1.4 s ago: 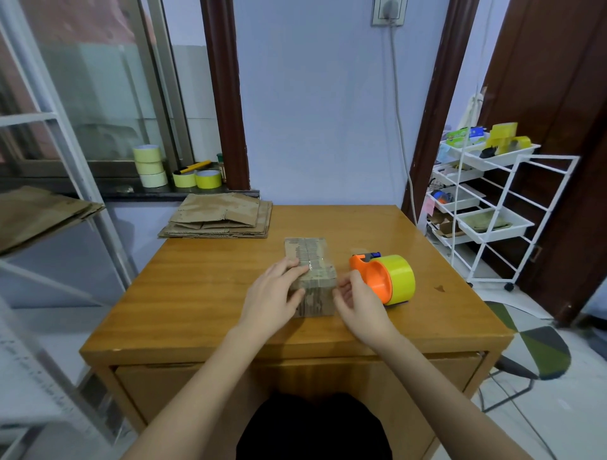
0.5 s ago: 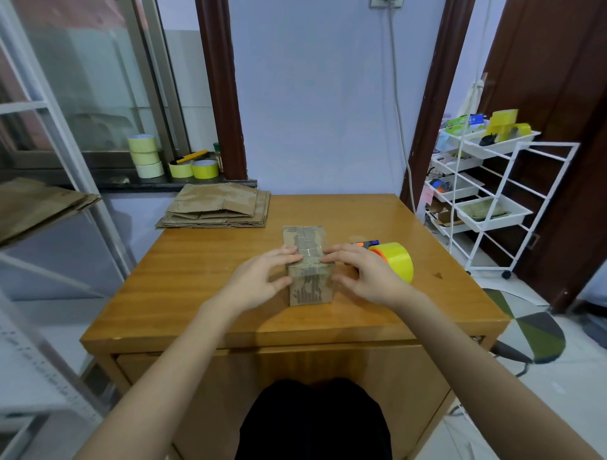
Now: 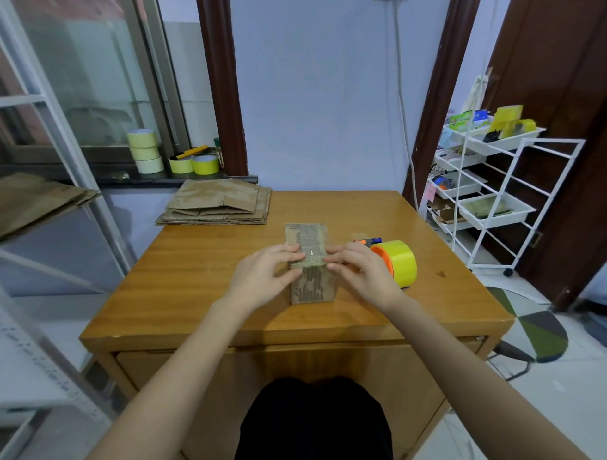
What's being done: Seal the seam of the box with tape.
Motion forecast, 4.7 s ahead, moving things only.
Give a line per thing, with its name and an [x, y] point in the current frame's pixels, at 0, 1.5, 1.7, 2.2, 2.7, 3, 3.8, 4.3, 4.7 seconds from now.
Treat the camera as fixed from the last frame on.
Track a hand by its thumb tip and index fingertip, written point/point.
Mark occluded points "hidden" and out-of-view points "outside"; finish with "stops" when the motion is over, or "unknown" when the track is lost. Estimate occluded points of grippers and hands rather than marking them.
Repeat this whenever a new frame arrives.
small cardboard box: [310, 263] [311, 264] [311, 263] [311, 262] [310, 263] [311, 264] [315, 262] [314, 266] [319, 273]
left hand: [302, 267]/[306, 250] [302, 271]/[310, 252] [309, 261]/[309, 252] [306, 272]/[305, 254] [290, 265]/[304, 250] [291, 266]/[303, 251] [311, 258]/[306, 257] [310, 261]/[300, 270] [300, 258]/[290, 249]
right hand: [329, 267]/[324, 261] [329, 274]/[324, 264] [324, 256]/[329, 265] [319, 275]/[326, 264] [338, 266]/[325, 261] [329, 268]/[324, 261] [317, 228]/[306, 221] [306, 234]/[308, 226] [312, 243]/[321, 226]

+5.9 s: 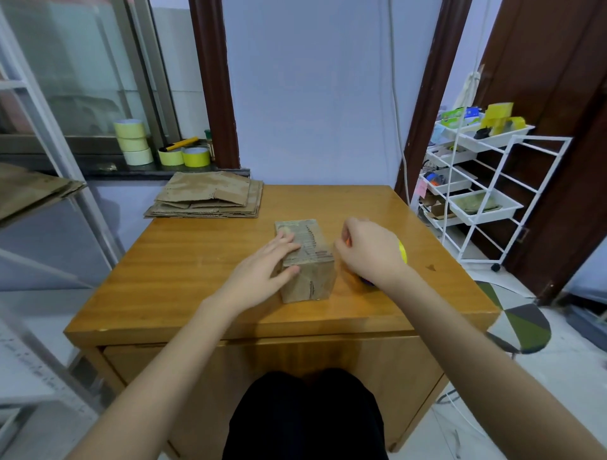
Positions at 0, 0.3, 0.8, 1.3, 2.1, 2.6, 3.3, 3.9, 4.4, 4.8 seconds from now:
orange and blue tape dispenser with yellow roll: [395, 258] [377, 258] [377, 256] [376, 256] [400, 231] [401, 240] [395, 238] [364, 234] stops
left hand: [301, 265]/[302, 239] [299, 263]/[302, 233] [313, 274]/[300, 234] [312, 276]/[298, 235] [379, 268]/[386, 250] [386, 215]/[401, 202] [317, 244]/[330, 248] [318, 242]/[325, 247] [309, 244]/[318, 248] [300, 238]/[309, 249]
right hand: [340, 234]/[348, 238] [378, 268]/[407, 248] [370, 279]/[399, 261] [368, 282]/[396, 265] [383, 253]/[417, 236] [387, 263]/[409, 204] [398, 228]/[436, 203] [379, 222]/[405, 213] [376, 229]/[403, 225] [378, 226]/[407, 220]

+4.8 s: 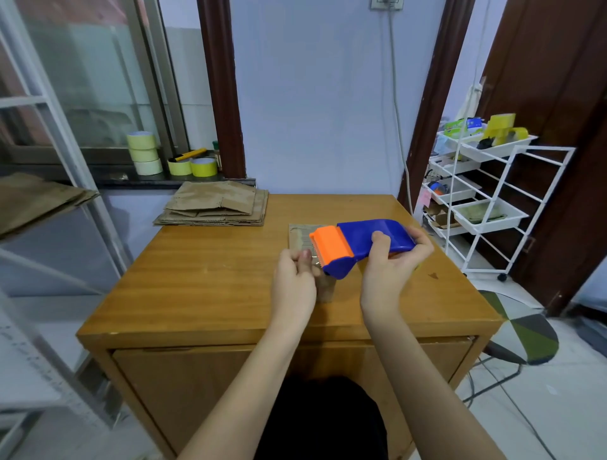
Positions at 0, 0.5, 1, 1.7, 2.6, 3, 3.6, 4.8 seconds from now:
orange and blue tape dispenser with yellow roll: [363, 245] [367, 242] [376, 236] [410, 243] [405, 243] [391, 252] [387, 257] [383, 260]
left hand: [304, 245]/[312, 256] [294, 246]/[305, 260] [286, 233]/[292, 250] [269, 240]/[262, 255] [273, 242]/[266, 256] [279, 251]/[276, 269] [283, 253]/[273, 264] [289, 289]/[297, 261]
right hand: [379, 234]/[407, 228] [384, 227]/[409, 222] [383, 220]/[420, 210] [398, 242]/[436, 224] [389, 239]/[424, 221] [379, 249]/[405, 234] [376, 251]/[401, 240] [372, 252]/[397, 243]

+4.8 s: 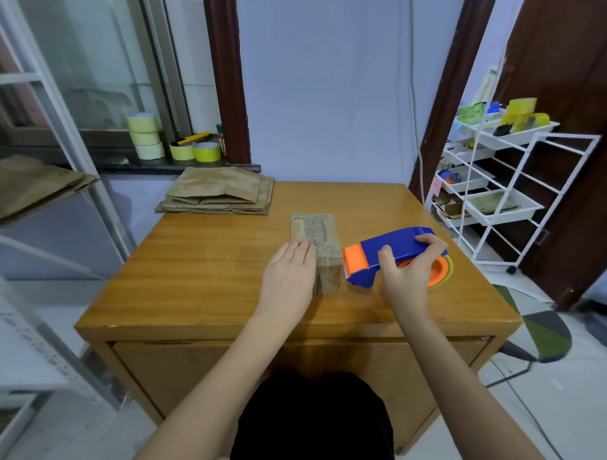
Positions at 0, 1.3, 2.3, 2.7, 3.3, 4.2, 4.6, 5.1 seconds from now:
orange and blue tape dispenser with yellow roll: [397, 256] [404, 256] [402, 239] [388, 249] [412, 230] [383, 228] [389, 253] [394, 262]
left hand: [295, 284]/[305, 254] [330, 271]/[332, 244] [329, 266]/[330, 247] [331, 262]/[334, 234] [341, 257]/[341, 224] [338, 265]/[343, 225] [339, 263]/[342, 226] [339, 257]/[341, 225]
right hand: [385, 247]/[413, 238] [398, 246]/[424, 237] [375, 229]/[397, 213] [355, 241]/[373, 224] [389, 218]/[404, 187] [374, 245]/[385, 207] [380, 279]/[390, 249] [395, 291]/[404, 258]

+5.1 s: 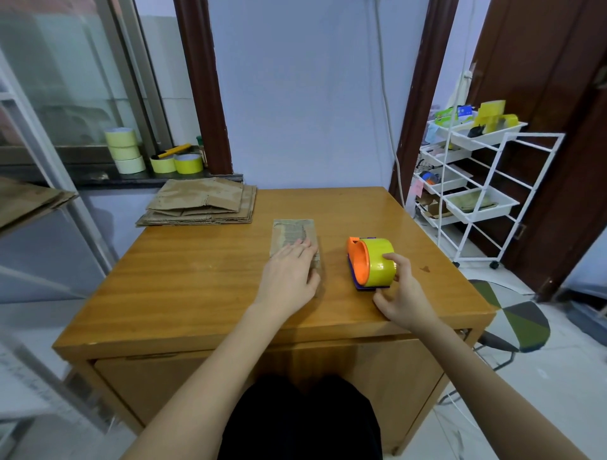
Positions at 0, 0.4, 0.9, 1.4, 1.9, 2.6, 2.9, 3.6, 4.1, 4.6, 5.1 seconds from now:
left hand: [318, 260]/[319, 230] [316, 255]/[317, 231] [306, 272]/[313, 240] [282, 266]/[287, 253] [269, 279]/[282, 253] [275, 270]/[280, 258] [277, 268]/[280, 260] [289, 275]/[280, 261] [278, 271]/[280, 259] [277, 283]/[281, 258] [290, 256]/[278, 262]
right hand: [375, 291]/[381, 258] [370, 272]/[379, 246] [314, 274]/[307, 245] [310, 264]/[305, 258] [332, 275]/[306, 257] [314, 265]/[306, 258] [310, 262]/[307, 260] [295, 278]/[307, 260] [306, 273]/[307, 257] [312, 278]/[308, 256] [303, 256]/[312, 262]

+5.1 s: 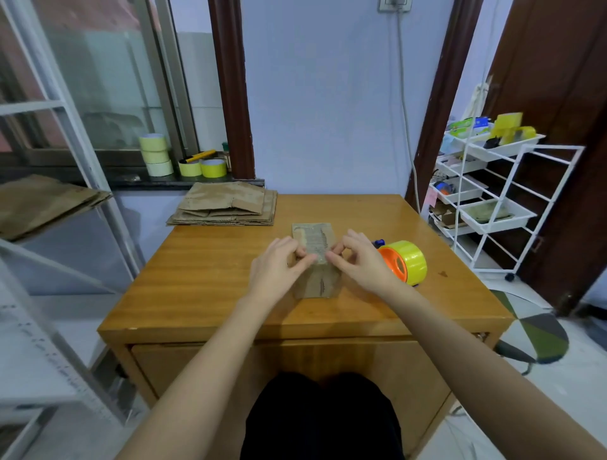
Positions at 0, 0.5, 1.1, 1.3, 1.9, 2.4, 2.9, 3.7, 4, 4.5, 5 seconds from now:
small cardboard box: [315, 260] [316, 260] [317, 259] [316, 260] [318, 258] [330, 253] [325, 252] [312, 279] [317, 277] [322, 275] [324, 274]
orange and blue tape dispenser with yellow roll: [400, 263] [400, 263] [400, 263] [400, 263] [400, 263] [400, 263] [400, 263] [400, 263] [400, 263] [391, 264] [402, 249]
left hand: [316, 254]/[305, 260] [311, 267]/[304, 255] [301, 261]/[304, 258] [300, 259]/[306, 256] [323, 260]/[318, 237] [324, 254]/[305, 222] [310, 297]/[318, 237] [301, 287]/[291, 238] [298, 282]/[301, 247] [312, 277]/[308, 247] [317, 257]/[313, 235]
right hand: [327, 255]/[336, 261] [331, 271]/[332, 261] [342, 262]/[334, 262] [343, 262]/[334, 261] [342, 242]/[330, 251] [336, 250]/[347, 243] [337, 246]/[340, 235] [316, 279]/[316, 241] [345, 254]/[342, 237] [384, 284]/[419, 252] [409, 255]/[430, 244]

